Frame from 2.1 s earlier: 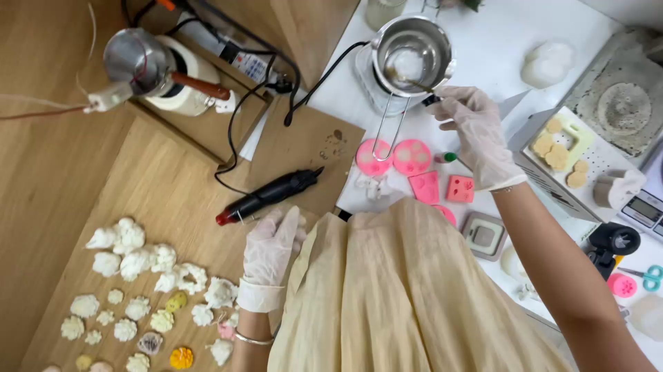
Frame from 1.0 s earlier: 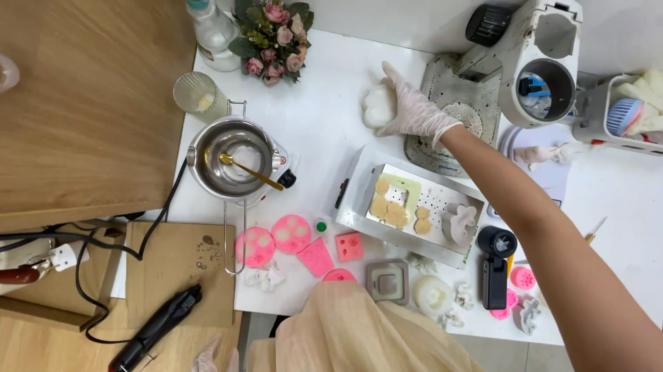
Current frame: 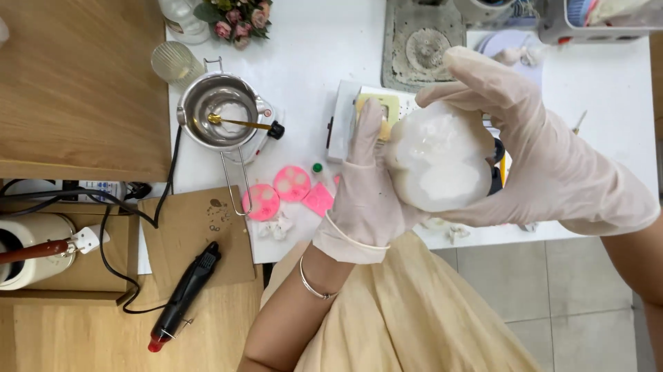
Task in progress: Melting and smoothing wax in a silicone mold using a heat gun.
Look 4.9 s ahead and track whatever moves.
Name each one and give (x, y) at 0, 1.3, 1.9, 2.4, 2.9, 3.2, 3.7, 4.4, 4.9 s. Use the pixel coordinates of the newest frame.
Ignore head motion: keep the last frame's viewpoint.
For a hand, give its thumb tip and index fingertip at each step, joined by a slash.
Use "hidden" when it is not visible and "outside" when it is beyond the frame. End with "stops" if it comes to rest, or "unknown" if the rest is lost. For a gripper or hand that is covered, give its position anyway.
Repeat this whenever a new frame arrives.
white silicone mold: (440, 158) (269, 184) (159, 212) (218, 215) (235, 213) (238, 215) (224, 221) (195, 187) (221, 164)
long gold spoon: (240, 123) (240, 123) (239, 142) (254, 142) (268, 126) (271, 132) (268, 132) (258, 118) (255, 131)
steel melting pot with wire handle: (221, 112) (221, 112) (221, 112) (221, 112) (201, 129) (187, 131) (109, 150) stops
left hand: (365, 104)/(448, 107) (175, 199)/(215, 163) (90, 208)/(140, 175) (176, 199)/(215, 186) (190, 203)/(221, 191) (197, 205)/(230, 191) (174, 213)/(212, 194) (133, 179)/(177, 156) (159, 149)/(196, 132)
right hand: (445, 224)/(456, 65) (293, 199)/(312, 163) (242, 136)/(248, 134) (253, 134)/(248, 141) (269, 116)/(263, 122) (274, 111)/(269, 122) (275, 110)/(267, 120) (257, 100)/(239, 107) (243, 114)/(244, 136)

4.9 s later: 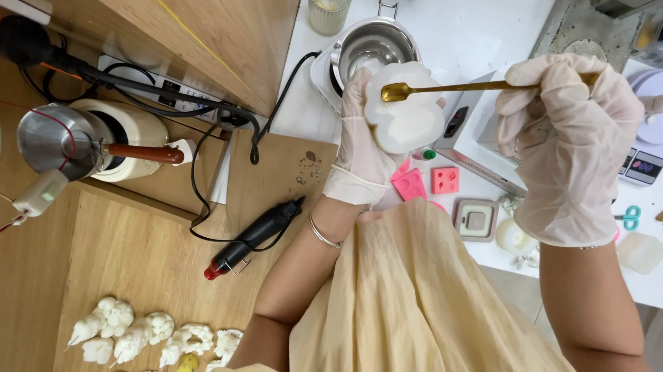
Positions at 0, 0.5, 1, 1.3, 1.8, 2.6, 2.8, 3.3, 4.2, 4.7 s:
white silicone mold: (405, 107) (407, 111) (407, 111) (385, 118) (348, 163) (357, 161) (353, 157) (333, 149) (388, 131) (389, 136)
long gold spoon: (479, 87) (486, 77) (478, 76) (490, 40) (411, 75) (401, 80) (408, 75) (423, 79) (412, 133) (425, 129)
left hand: (362, 68)/(402, 64) (364, 69)/(415, 69) (367, 71)/(410, 69) (345, 80)/(390, 76) (318, 127)/(358, 126) (326, 132)/(356, 130) (323, 124)/(359, 125) (294, 115)/(340, 114) (353, 86)/(396, 87) (352, 92)/(402, 97)
right hand: (557, 68)/(531, 93) (576, 73)/(549, 94) (564, 76)/(535, 97) (576, 27)/(536, 54) (447, 54)/(435, 65) (445, 59)/(432, 69) (461, 59)/(445, 67) (510, 51)/(483, 65) (543, 95)/(527, 116) (552, 89)/(525, 115)

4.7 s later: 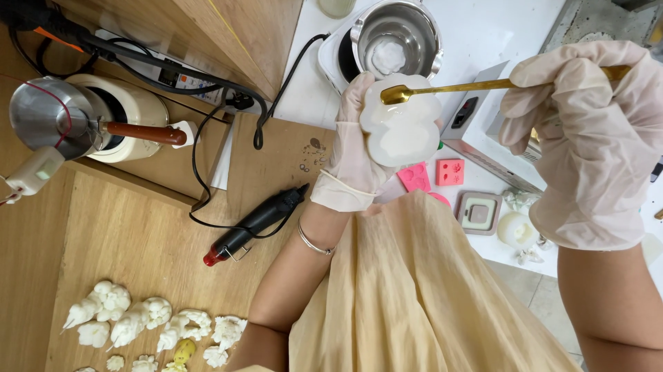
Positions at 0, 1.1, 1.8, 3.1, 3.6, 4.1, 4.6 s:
white silicone mold: (400, 121) (389, 119) (349, 111) (381, 99) (382, 104) stops
long gold spoon: (485, 85) (484, 43) (415, 68) (463, 71) (494, 41) (466, 56) (495, 20)
left hand: (362, 74)/(414, 80) (355, 72)/(400, 77) (306, 71)/(356, 71) (338, 54)/(392, 59) (339, 59)/(394, 62) (348, 59)/(400, 63) (346, 60)/(393, 65)
right hand: (584, 67)/(551, 95) (549, 16)/(525, 31) (454, 48)/(437, 57) (548, 59)/(528, 74) (588, 32)/(552, 57) (547, 51)/(523, 74) (579, 12)/(539, 36)

